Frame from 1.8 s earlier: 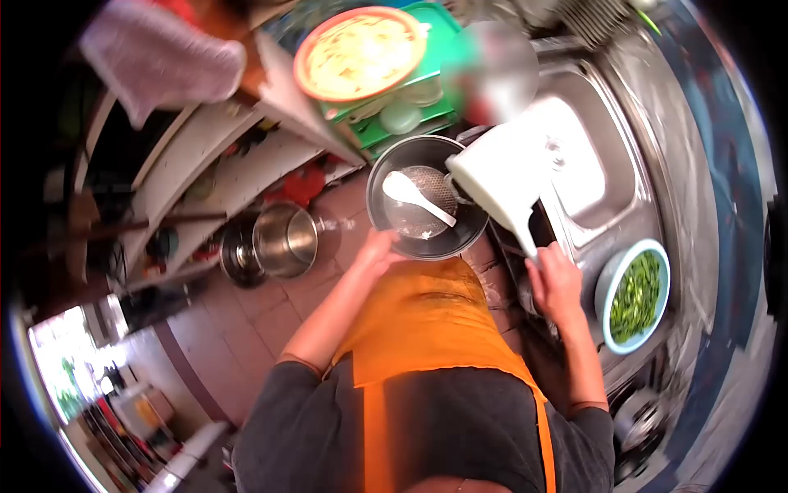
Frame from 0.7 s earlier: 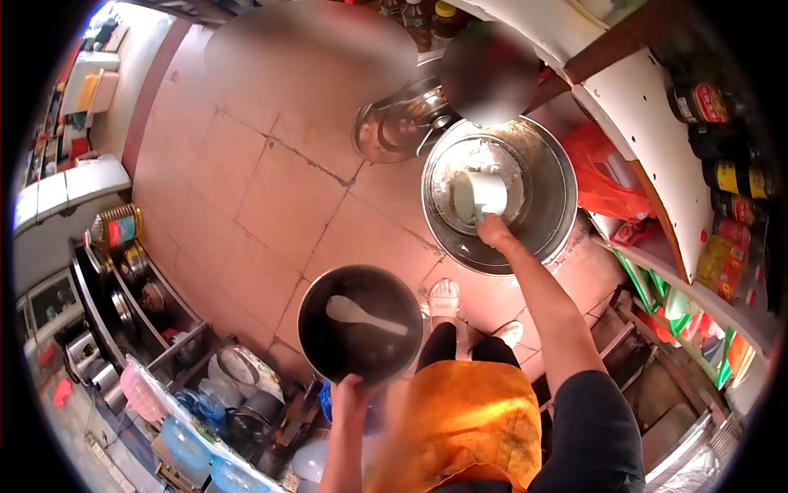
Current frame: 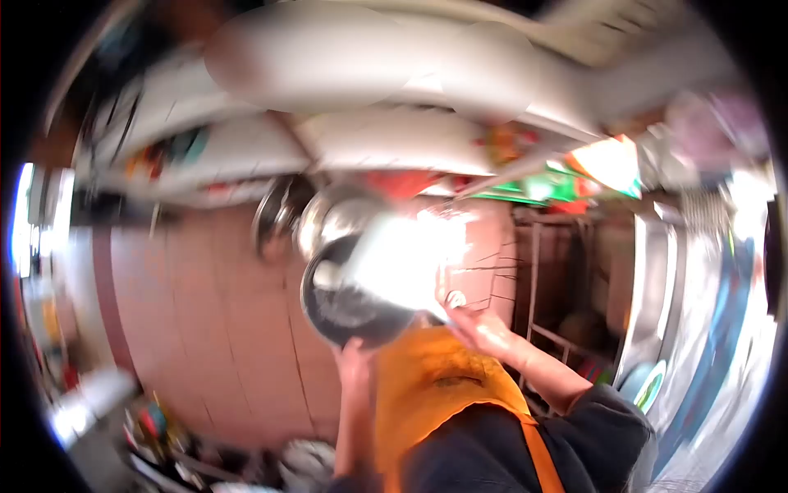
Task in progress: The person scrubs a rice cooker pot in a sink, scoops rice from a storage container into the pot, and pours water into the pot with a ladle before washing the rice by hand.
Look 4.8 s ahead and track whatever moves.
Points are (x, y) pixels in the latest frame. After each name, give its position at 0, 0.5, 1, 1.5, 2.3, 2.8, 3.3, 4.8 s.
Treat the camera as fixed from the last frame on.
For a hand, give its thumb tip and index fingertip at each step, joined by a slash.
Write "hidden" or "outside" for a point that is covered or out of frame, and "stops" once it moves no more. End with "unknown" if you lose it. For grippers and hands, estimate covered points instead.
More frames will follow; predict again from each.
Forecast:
rice cooker pot with copper exterior: (355, 296) (512, 278) (642, 301) (680, 282) (674, 259) (659, 264) (644, 292) (650, 275)
white rice paddle: (335, 279) (335, 279) (335, 279) (335, 279) (335, 279) (335, 279) (335, 279) (655, 272)
white plastic water ladle: (400, 261) (649, 317) (660, 418) (662, 385) (654, 407) stops
light blue basin of chopped greens: (644, 386) (644, 386) (644, 386) (642, 402) stops
round metal sink strainer: (621, 281) (621, 281) (621, 281) (621, 281) (621, 281) (645, 312) (650, 356) (650, 356)
left hand: (361, 341)/(345, 322) (472, 335)/(478, 308) (627, 331)/(622, 321) (678, 294)/(670, 286) (680, 254)/(673, 251) (665, 254)/(660, 251) (646, 276)/(642, 259) (643, 266)/(636, 247)
right hand: (456, 330)/(445, 302) (630, 382)/(647, 368) (647, 419)/(654, 426) (648, 385)/(663, 393) (668, 346)/(671, 346) (661, 316)/(661, 317) (634, 299)/(633, 298) (653, 278)/(655, 275)

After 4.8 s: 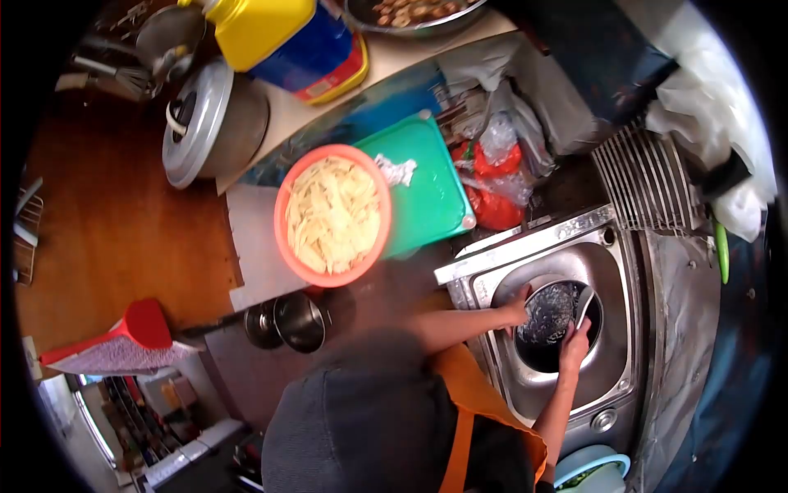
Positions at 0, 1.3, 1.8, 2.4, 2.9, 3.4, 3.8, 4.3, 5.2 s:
white rice paddle: (581, 311) (602, 311) (580, 307) (612, 310) (582, 318) (603, 311) (581, 307) (611, 320) (609, 316)
right hand: (570, 326)/(582, 316) (564, 313)/(575, 299) (537, 319)/(541, 305) (572, 313)/(575, 310) (534, 328)/(547, 310) (572, 318)/(574, 317) (538, 306)/(539, 312) (570, 325)/(575, 322) (566, 315)/(575, 306)

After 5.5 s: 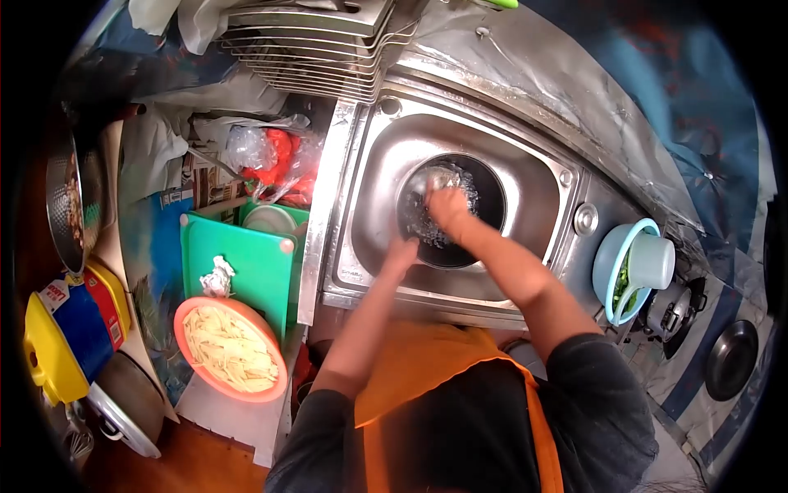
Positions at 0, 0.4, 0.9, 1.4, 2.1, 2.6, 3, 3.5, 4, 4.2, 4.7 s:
rice cooker pot with copper exterior: (452, 211) (448, 209) (455, 209) (452, 209) (499, 224) (507, 227) (463, 223) (472, 217) (465, 220) (468, 222) (459, 226)
white rice paddle: (433, 189) (426, 191) (416, 194) (453, 182) (466, 248) (509, 208) (551, 245) (526, 224) (488, 222) (466, 221) (483, 200)
left hand: (419, 241)/(397, 216) (416, 238)/(408, 220) (421, 241)/(416, 223) (418, 240)/(420, 237) (439, 269)/(451, 222) (446, 254)/(448, 220) (429, 266)/(430, 253) (439, 259)/(441, 252) (429, 258)/(430, 248) (430, 257)/(434, 253) (424, 256)/(422, 243)
right hand: (430, 197)/(435, 190) (419, 228)/(420, 227) (428, 206)/(430, 197) (461, 202)/(465, 194) (491, 227)/(481, 220) (519, 225)/(512, 212) (559, 252)/(561, 238) (543, 248)/(543, 229) (504, 251)/(513, 228) (483, 255)/(487, 232) (632, 301)/(646, 301)

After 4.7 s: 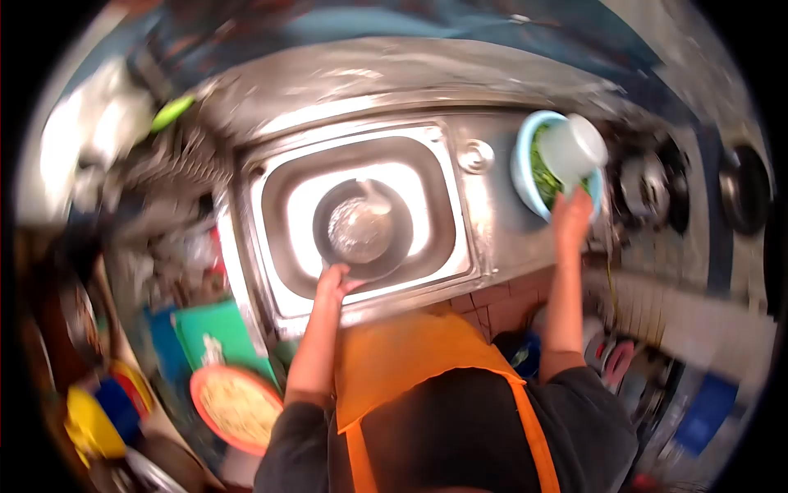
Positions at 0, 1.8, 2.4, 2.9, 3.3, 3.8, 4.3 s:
white rice paddle: (373, 197) hidden hidden hidden hidden (371, 213) (365, 223)
white plastic water ladle: (571, 150) (383, 418) (374, 466) (392, 291) (410, 192) (492, 208) (481, 197)
left hand: (346, 268)/(344, 259) (525, 403)/(525, 396) (438, 451)/(438, 449) (336, 372)/(341, 367) (382, 219)/(377, 201) (368, 226)/(361, 216) (372, 238)/(385, 235)
right hand: (563, 195)/(578, 185) (393, 423)/(394, 421) (401, 464)/(398, 464) (456, 367)/(443, 347) (469, 284)/(461, 265) (502, 271)/(502, 252) (379, 261)/(375, 232)

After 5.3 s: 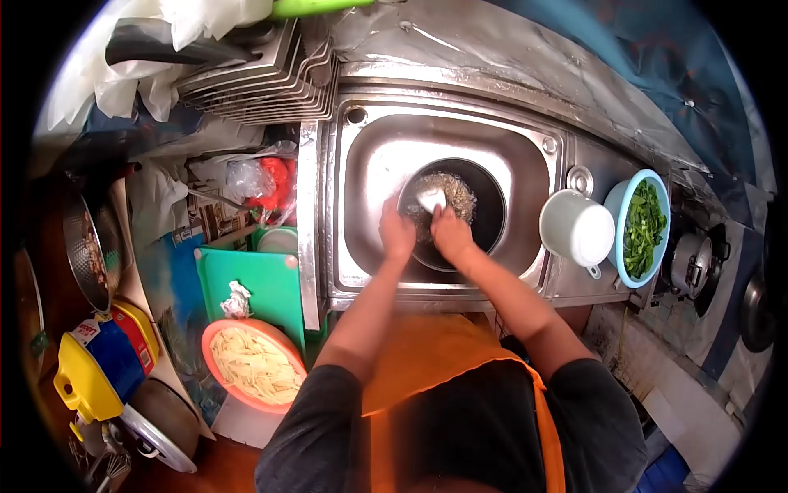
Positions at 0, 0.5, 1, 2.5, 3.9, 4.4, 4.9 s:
white rice paddle: (435, 205) (444, 192) (445, 235) (434, 223) (448, 234) (426, 205) (458, 205)
right hand: (435, 220)/(444, 205) (447, 198)/(443, 199) (447, 242)/(446, 241) (444, 235)/(447, 235) (460, 237)/(462, 241) (422, 215)/(421, 221) (421, 194)/(418, 197)

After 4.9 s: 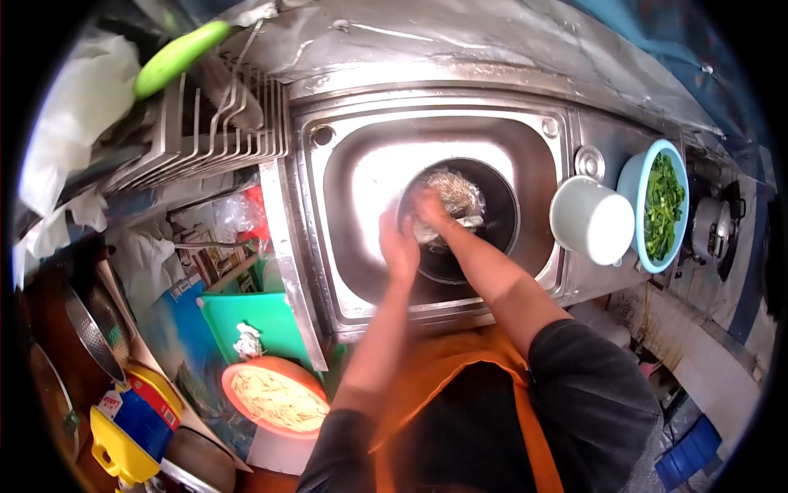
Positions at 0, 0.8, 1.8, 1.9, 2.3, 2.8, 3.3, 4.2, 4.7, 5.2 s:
rice cooker pot with copper exterior: (458, 221) (469, 225) (452, 217) (465, 222) (488, 216) (468, 222) (559, 316) (529, 460) (521, 476) (532, 480)
white rice paddle: (448, 228) (448, 228) (455, 210) (451, 203) (460, 215) (476, 236) (621, 326) (532, 449) (525, 474) (525, 474)
left hand: (404, 224)/(399, 205) (414, 242)/(420, 200) (422, 252)/(424, 243) (431, 263)/(425, 246) (439, 260)/(429, 229) (442, 282)/(414, 245) (506, 367)/(514, 337) (532, 457)/(531, 452) (533, 469)/(530, 466) (534, 477)/(531, 475)
right hand: (417, 201)/(414, 204) (418, 197)/(419, 195) (434, 219)/(432, 223) (455, 203)/(460, 209) (483, 186)/(465, 177) (471, 196)/(465, 175) (654, 380)/(655, 354) (541, 487)/(542, 482) outside (449, 474)/(450, 472)

